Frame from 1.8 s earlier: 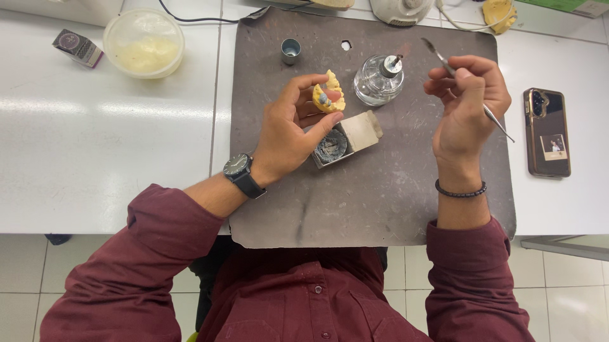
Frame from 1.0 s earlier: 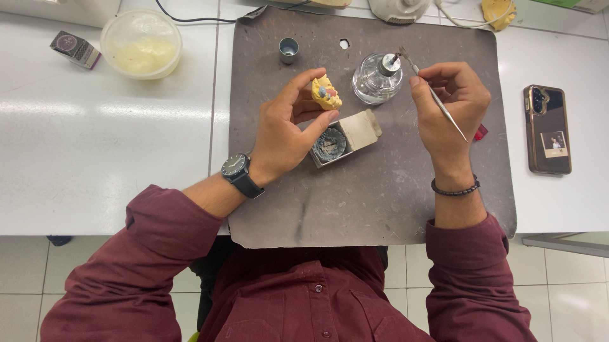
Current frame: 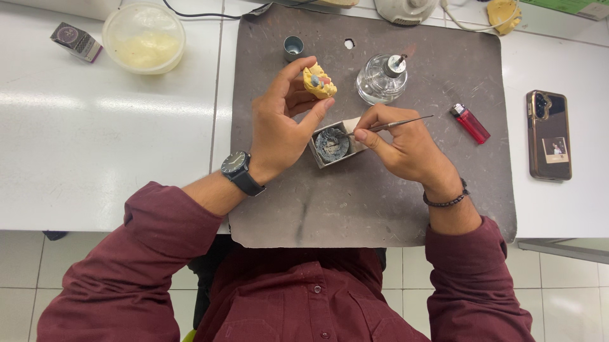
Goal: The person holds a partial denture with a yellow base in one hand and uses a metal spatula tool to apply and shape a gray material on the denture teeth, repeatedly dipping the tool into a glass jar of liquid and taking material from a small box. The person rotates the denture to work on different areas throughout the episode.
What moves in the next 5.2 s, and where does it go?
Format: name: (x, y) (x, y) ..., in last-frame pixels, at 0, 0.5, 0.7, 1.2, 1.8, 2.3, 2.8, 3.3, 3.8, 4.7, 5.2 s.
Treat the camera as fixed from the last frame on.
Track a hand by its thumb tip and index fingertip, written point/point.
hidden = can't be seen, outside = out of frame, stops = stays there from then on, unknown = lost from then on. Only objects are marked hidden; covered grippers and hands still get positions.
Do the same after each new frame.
yellow dental arch model: (319, 82) (322, 86) (330, 94) (340, 101) (341, 102) (341, 103) (342, 103) (341, 103) (340, 102) (336, 100) (336, 99)
metal wax spatula: (383, 127) (386, 125) (441, 107) (412, 136) (413, 137) (412, 138) (413, 138) (415, 137) (427, 131) (445, 103) (437, 101)
left hand: (328, 102)/(314, 56) (331, 106)/(318, 62) (336, 118)/(329, 75) (342, 126)/(342, 88) (341, 126)/(344, 93) (342, 128)/(345, 92) (342, 128)/(345, 92) (343, 128)/(346, 92) (342, 127)/(343, 88) (338, 124)/(338, 84) (338, 124)/(338, 83)
right hand: (356, 135)/(362, 134) (360, 134)/(363, 133) (411, 109)/(420, 106) (381, 122)/(392, 123) (381, 119)/(395, 122) (380, 121)/(392, 123) (381, 119)/(394, 122) (381, 119)/(394, 120) (397, 106)/(408, 110) (427, 73)/(440, 78) (421, 79)/(432, 79)

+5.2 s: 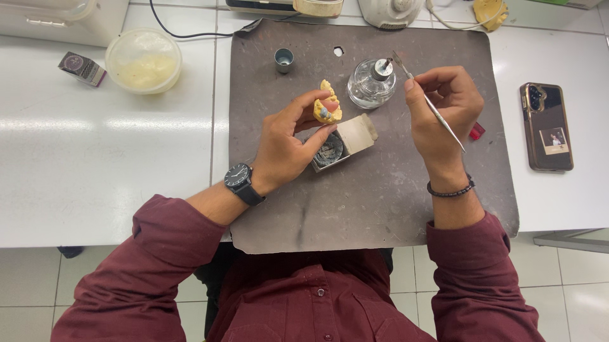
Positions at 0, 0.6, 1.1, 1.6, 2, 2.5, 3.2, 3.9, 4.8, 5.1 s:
yellow dental arch model: (328, 105) (329, 106) (321, 99) (316, 94) (316, 95) (331, 106) (334, 114) stops
metal wax spatula: (428, 101) (420, 98) (422, 99) (381, 149) (377, 151) (415, 119) (408, 139) stops
left hand: (332, 129)/(329, 90) (332, 129)/(329, 90) (327, 121)/(321, 85) (324, 115)/(313, 79) (324, 117)/(314, 80) (335, 130)/(331, 93) (334, 134)/(338, 109) stops
right hand: (411, 80)/(422, 79) (405, 81)/(412, 81) (406, 81)/(412, 79) (349, 145)/(362, 146) (349, 147)/(363, 147) (392, 112)/(391, 109) (372, 126)/(385, 129) stops

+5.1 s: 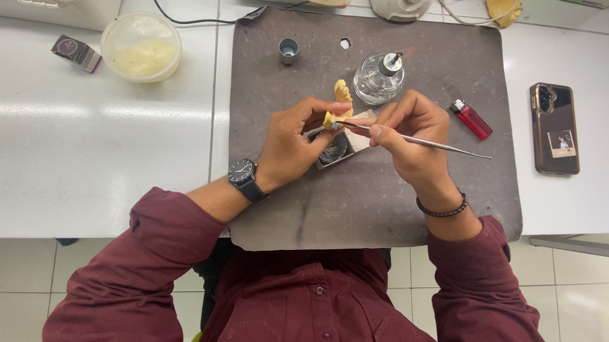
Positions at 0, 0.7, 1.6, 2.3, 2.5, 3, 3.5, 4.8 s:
yellow dental arch model: (340, 110) (340, 110) (339, 111) (333, 105) (331, 105) (325, 109) stops
metal wax spatula: (414, 140) (415, 139) (428, 134) (452, 120) (404, 132) (385, 123) (384, 125) (418, 119)
left hand: (339, 131)/(343, 105) (339, 131)/(343, 106) (341, 131)/(343, 105) (336, 127)/(333, 92) (333, 130)/(331, 90) (321, 128)/(330, 91) (318, 128)/(329, 93) (324, 127)/(331, 77)
right hand: (374, 125)/(391, 126) (375, 124)/(392, 126) (394, 112)/(408, 115) (450, 91)/(420, 98) (359, 117)/(372, 103) (344, 125)/(356, 105) (344, 126)/(356, 109) (415, 90)/(387, 89)

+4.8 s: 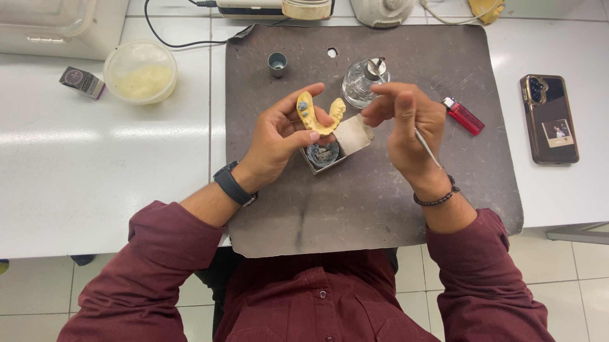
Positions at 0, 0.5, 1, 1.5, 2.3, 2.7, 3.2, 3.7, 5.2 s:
yellow dental arch model: (321, 117) (338, 124) (350, 147) (313, 91) (313, 90) (314, 91) (307, 87) (304, 83) (329, 109)
metal wax spatula: (407, 119) (396, 113) (394, 117) (442, 95) (414, 98) (413, 98) (413, 97) (376, 154) (408, 136)
left hand: (317, 133)/(321, 85) (310, 122)/(335, 96) (331, 166)/(351, 138) (315, 116)/(302, 68) (320, 120)/(300, 59) (320, 124)/(305, 70) (316, 118)/(299, 66) (313, 114)/(291, 62) (328, 142)/(329, 91)
right hand: (401, 92)/(375, 92) (358, 111)/(368, 96) (358, 126)/(371, 108) (442, 69)/(413, 68) (401, 82)/(402, 79) (399, 83)/(400, 79) (397, 80)/(398, 78) (345, 150)/(357, 150) (363, 125)/(379, 129)

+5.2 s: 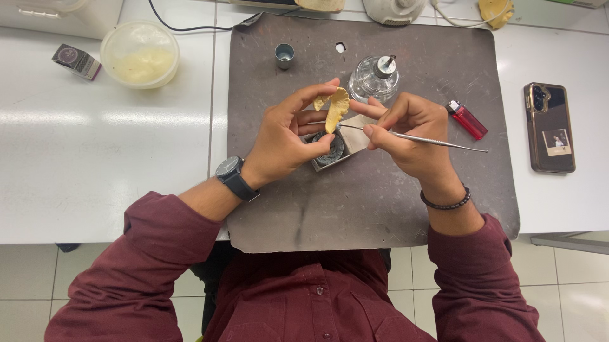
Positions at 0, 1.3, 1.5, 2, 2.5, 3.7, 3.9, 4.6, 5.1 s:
yellow dental arch model: (334, 105) (334, 105) (333, 104) (333, 105) (333, 104) (337, 139) (339, 141) (329, 95) (315, 84)
metal wax spatula: (413, 138) (411, 138) (410, 138) (410, 139) (429, 130) (448, 111) (448, 111) (440, 103) (424, 96)
left hand: (331, 139)/(336, 86) (330, 138)/(332, 85) (330, 137)/(332, 83) (329, 138)/(332, 84) (330, 137)/(329, 82) (312, 159)/(347, 106) (313, 162)/(348, 109) (323, 125)/(325, 68) (323, 118)/(308, 62)
right hand: (368, 124)/(383, 129) (367, 124)/(382, 128) (366, 124)/(379, 130) (367, 125)/(380, 129) (383, 108)/(398, 113) (419, 80)/(432, 84) (419, 80)/(432, 84) (414, 77)/(425, 76) (401, 76)/(411, 72)

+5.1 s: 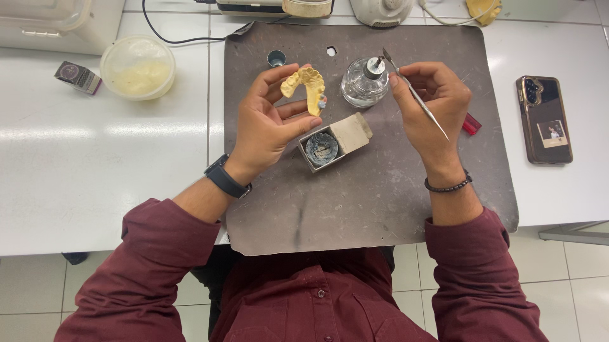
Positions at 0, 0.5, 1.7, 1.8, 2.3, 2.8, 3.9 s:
yellow dental arch model: (307, 87) (306, 98) (297, 90) (300, 93) (312, 114) (315, 119) (315, 120)
metal wax spatula: (416, 94) (416, 94) (391, 146) (417, 127) (408, 128) stops
left hand: (318, 120)/(300, 66) (319, 129)/(300, 72) (316, 116)/(291, 65) (320, 117)/(297, 69) (330, 135)/(307, 98) (332, 135)/(307, 104) (333, 137)/(311, 104)
right hand: (393, 76)/(402, 72) (394, 76)/(404, 71) (351, 143)/(364, 143) (367, 117)/(377, 113) (368, 113)/(385, 120) (365, 113)/(381, 121) (363, 115)/(374, 122)

